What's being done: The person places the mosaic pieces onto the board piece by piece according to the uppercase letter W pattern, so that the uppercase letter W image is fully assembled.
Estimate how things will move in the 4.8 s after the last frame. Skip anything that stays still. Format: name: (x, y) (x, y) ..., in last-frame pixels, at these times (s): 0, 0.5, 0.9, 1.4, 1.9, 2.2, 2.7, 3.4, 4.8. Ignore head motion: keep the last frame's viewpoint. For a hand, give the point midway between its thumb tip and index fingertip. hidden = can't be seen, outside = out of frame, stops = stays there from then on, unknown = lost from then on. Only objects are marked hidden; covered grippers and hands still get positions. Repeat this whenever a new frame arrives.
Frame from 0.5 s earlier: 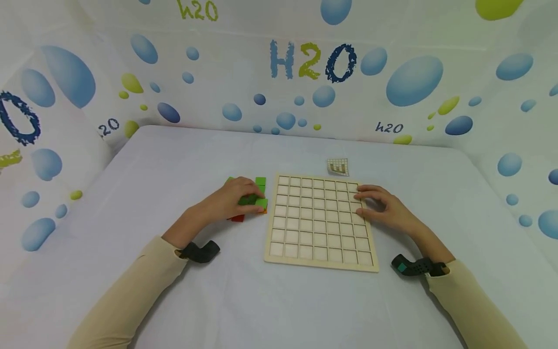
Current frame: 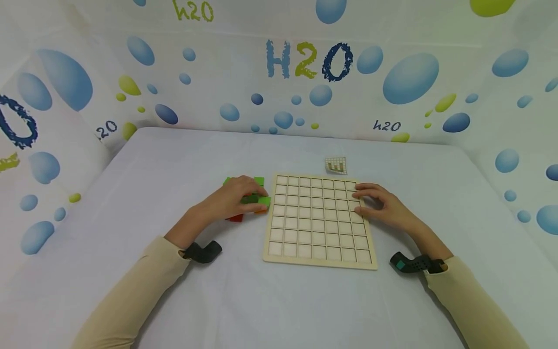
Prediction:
green square mosaic tile: (264, 202) (271, 200) (275, 200) (281, 201) (286, 200) (287, 199) (291, 195) stops
left hand: (259, 204) (266, 204) (269, 203) (275, 203) (280, 203) (282, 202) stops

